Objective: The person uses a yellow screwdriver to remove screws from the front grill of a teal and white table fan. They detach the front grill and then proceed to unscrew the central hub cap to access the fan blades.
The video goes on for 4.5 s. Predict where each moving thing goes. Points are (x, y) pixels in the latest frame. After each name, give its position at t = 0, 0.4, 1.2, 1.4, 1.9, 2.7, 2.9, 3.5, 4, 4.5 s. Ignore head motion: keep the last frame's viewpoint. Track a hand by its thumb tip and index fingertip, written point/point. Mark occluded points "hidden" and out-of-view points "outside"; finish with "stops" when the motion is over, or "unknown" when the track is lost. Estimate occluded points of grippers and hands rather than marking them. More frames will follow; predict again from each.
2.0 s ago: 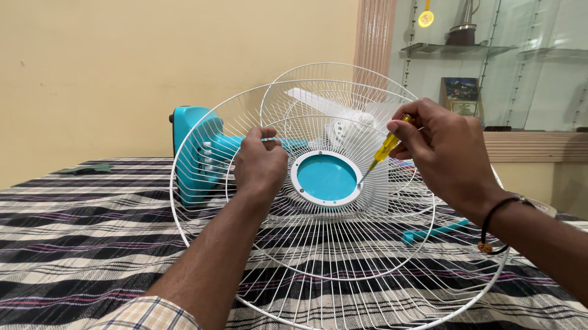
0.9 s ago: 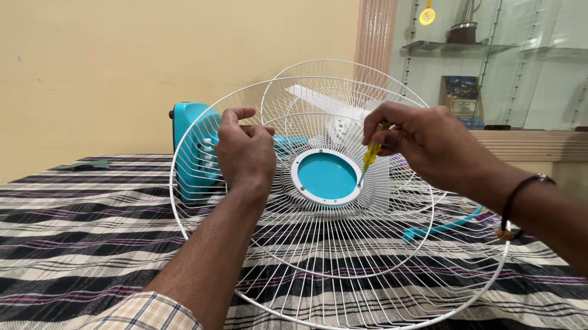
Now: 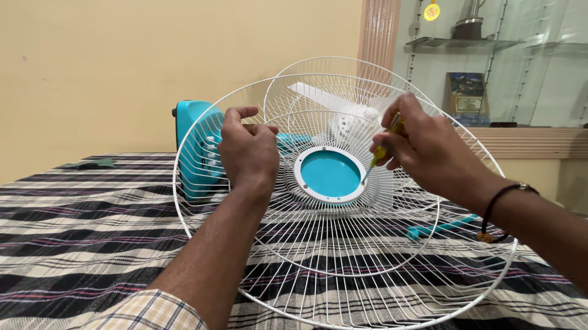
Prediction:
yellow screwdriver: (382, 148) (378, 149) (383, 146) (385, 147) (388, 154) (402, 140) (402, 143) (399, 149) (388, 148) (376, 150)
right hand: (376, 133)/(388, 130) (372, 135)/(380, 129) (373, 128)/(390, 133) (374, 128)/(389, 133) (395, 146)/(397, 145) (409, 113)/(413, 129) (405, 119)/(409, 134) (398, 123)/(408, 139) (380, 129)/(400, 137) (369, 137)/(381, 138)

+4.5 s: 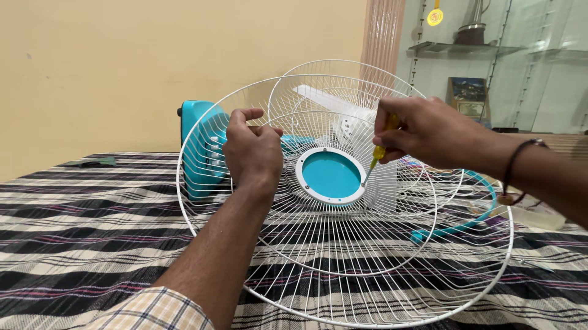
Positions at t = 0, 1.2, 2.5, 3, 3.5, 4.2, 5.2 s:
yellow screwdriver: (379, 151) (410, 146) (392, 154) (384, 149) (385, 153) (389, 140) (426, 145)
left hand: (263, 130)/(255, 114) (265, 110)/(257, 104) (268, 114)/(256, 108) (268, 117)/(257, 109) (269, 117)/(257, 109) (268, 116)/(257, 109) (293, 129)/(281, 119)
right hand: (372, 139)/(385, 139) (412, 122)/(416, 140) (386, 137)/(401, 146) (381, 142)/(385, 140) (380, 149)/(386, 151) (396, 136)/(388, 131) (435, 112)/(448, 113)

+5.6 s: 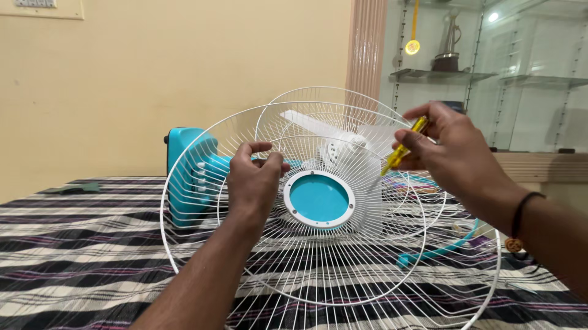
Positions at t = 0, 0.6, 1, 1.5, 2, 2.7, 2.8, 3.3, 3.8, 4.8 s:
yellow screwdriver: (398, 155) (384, 169) (383, 171) (376, 174) (359, 174) (372, 173) (370, 174) (367, 175) (415, 135) (390, 176)
right hand: (401, 131)/(407, 122) (387, 150)/(393, 149) (386, 151)/(391, 149) (377, 155)/(381, 153) (353, 162)/(352, 163) (361, 157)/(376, 156) (362, 159)/(378, 159) (366, 169)/(371, 166) (430, 116)/(432, 118) (384, 158)/(400, 164)

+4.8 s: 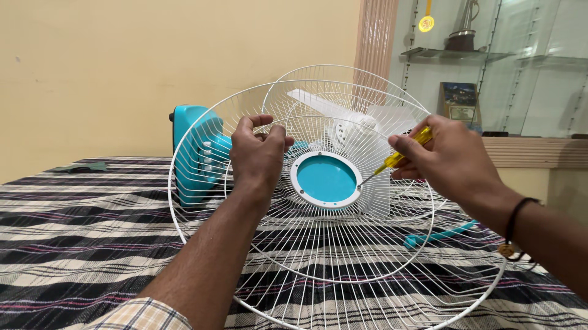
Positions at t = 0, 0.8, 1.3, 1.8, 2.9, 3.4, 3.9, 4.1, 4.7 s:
yellow screwdriver: (396, 158) (372, 157) (373, 164) (398, 148) (393, 146) (390, 152) (376, 153) (374, 153) (398, 140)
right hand: (390, 139)/(406, 146) (363, 146)/(372, 141) (375, 168)/(383, 172) (402, 127)/(396, 125) (396, 127)/(398, 136) (393, 135)/(394, 142) (372, 138)/(385, 144) (369, 142)/(380, 146) (405, 124)/(404, 130)

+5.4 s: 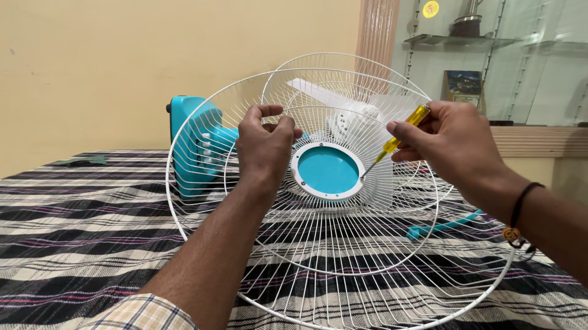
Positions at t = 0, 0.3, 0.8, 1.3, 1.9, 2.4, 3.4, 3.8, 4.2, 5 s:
yellow screwdriver: (393, 143) (387, 145) (380, 148) (429, 71) (403, 136) (397, 142) (374, 145) (388, 148) (412, 106) (405, 141)
right hand: (395, 129)/(398, 131) (385, 134)/(392, 137) (382, 147)/(370, 143) (449, 50)/(438, 57) (408, 115)/(409, 127) (401, 122)/(403, 131) (369, 138)/(368, 133) (407, 145)/(400, 147) (428, 85)/(416, 96) (411, 119)/(412, 131)

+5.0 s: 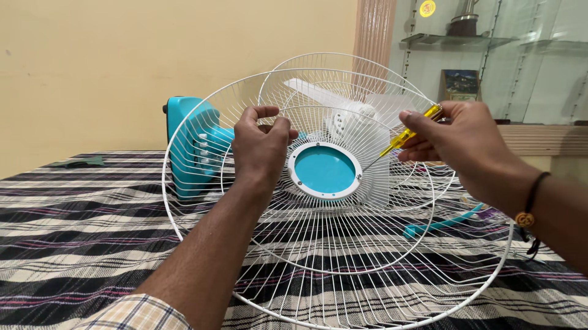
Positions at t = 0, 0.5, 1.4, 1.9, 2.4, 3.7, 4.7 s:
yellow screwdriver: (401, 138) (397, 140) (380, 145) (380, 150) (398, 152) (420, 132) (484, 173)
white wire fan grill with teal center: (325, 171) (324, 170) (322, 176) (305, 169) (330, 165) (335, 168) (323, 173)
left hand: (283, 123)/(274, 111) (284, 122)/(275, 110) (363, 222)/(342, 153) (343, 209)/(294, 142) (332, 190)/(309, 131) (299, 104)/(294, 121) (358, 184)/(312, 135)
right hand: (407, 116)/(408, 128) (402, 119)/(401, 130) (385, 132)/(384, 138) (395, 134)/(388, 142) (413, 134)/(406, 145) (443, 126)/(444, 125) (518, 176)/(521, 182)

